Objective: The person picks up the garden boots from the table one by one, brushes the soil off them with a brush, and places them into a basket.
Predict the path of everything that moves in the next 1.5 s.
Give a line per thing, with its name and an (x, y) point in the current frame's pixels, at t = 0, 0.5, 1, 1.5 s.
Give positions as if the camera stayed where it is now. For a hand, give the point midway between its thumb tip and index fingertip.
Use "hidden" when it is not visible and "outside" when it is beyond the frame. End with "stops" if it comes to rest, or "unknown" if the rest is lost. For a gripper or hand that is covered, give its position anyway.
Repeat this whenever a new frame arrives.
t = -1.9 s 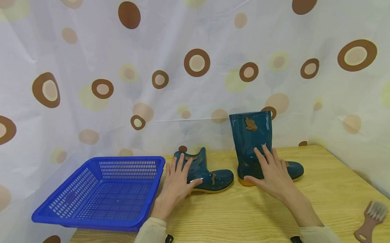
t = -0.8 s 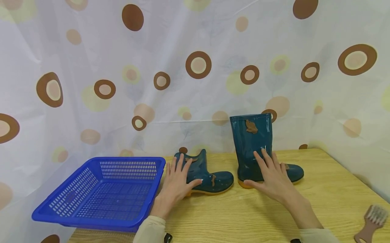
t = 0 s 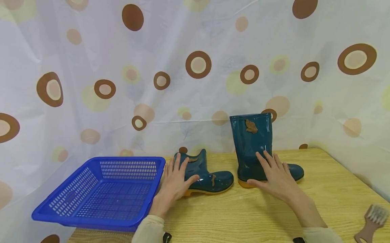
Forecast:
right hand: (254, 164) (262, 163) (271, 163) (283, 164)

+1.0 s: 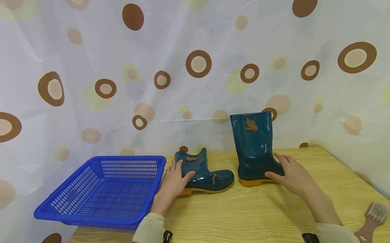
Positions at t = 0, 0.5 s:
right hand: (271, 162) (283, 163)

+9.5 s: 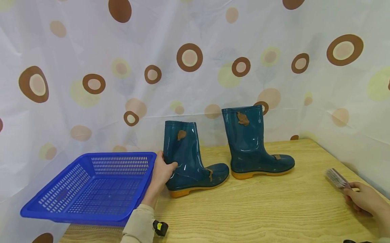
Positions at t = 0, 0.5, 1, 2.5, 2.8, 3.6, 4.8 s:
pink scrub brush: hidden hidden hidden (314, 154) (306, 150) (274, 134) (249, 134)
left hand: (178, 156) (179, 155) (179, 157) (180, 162) stops

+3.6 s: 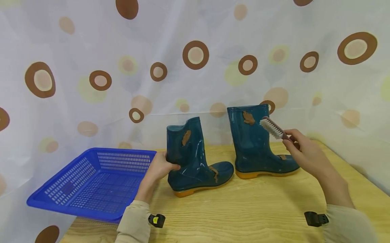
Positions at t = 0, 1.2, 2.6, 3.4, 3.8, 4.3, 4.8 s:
pink scrub brush: (280, 134) (254, 133) (236, 137) (224, 144) (217, 148) (215, 153) (214, 156)
left hand: (183, 161) (185, 161) (189, 162) (191, 164) (191, 165) stops
right hand: (283, 136) (259, 136) (243, 141) (234, 147) (229, 152) (226, 156) (226, 158)

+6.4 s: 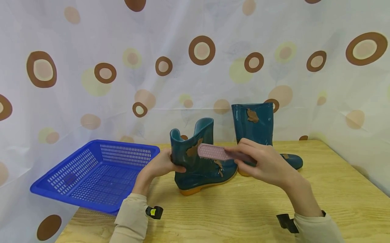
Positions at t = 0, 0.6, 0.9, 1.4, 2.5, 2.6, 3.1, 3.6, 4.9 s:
pink scrub brush: (222, 153) (217, 150) (217, 151) (218, 153) (221, 157) (221, 158) (225, 152) (218, 150) (216, 162)
right hand: (234, 156) (229, 153) (229, 154) (230, 155) (233, 158) (233, 158) (237, 155) (230, 154) (227, 163)

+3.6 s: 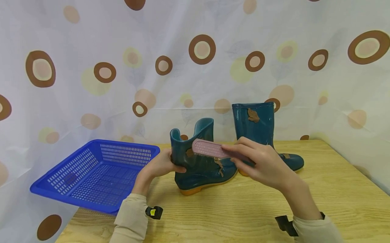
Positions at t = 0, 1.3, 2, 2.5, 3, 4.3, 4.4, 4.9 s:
pink scrub brush: (218, 151) (217, 162) (212, 155) (211, 160) (212, 162) stops
right hand: (231, 154) (227, 163) (224, 157) (223, 162) stops

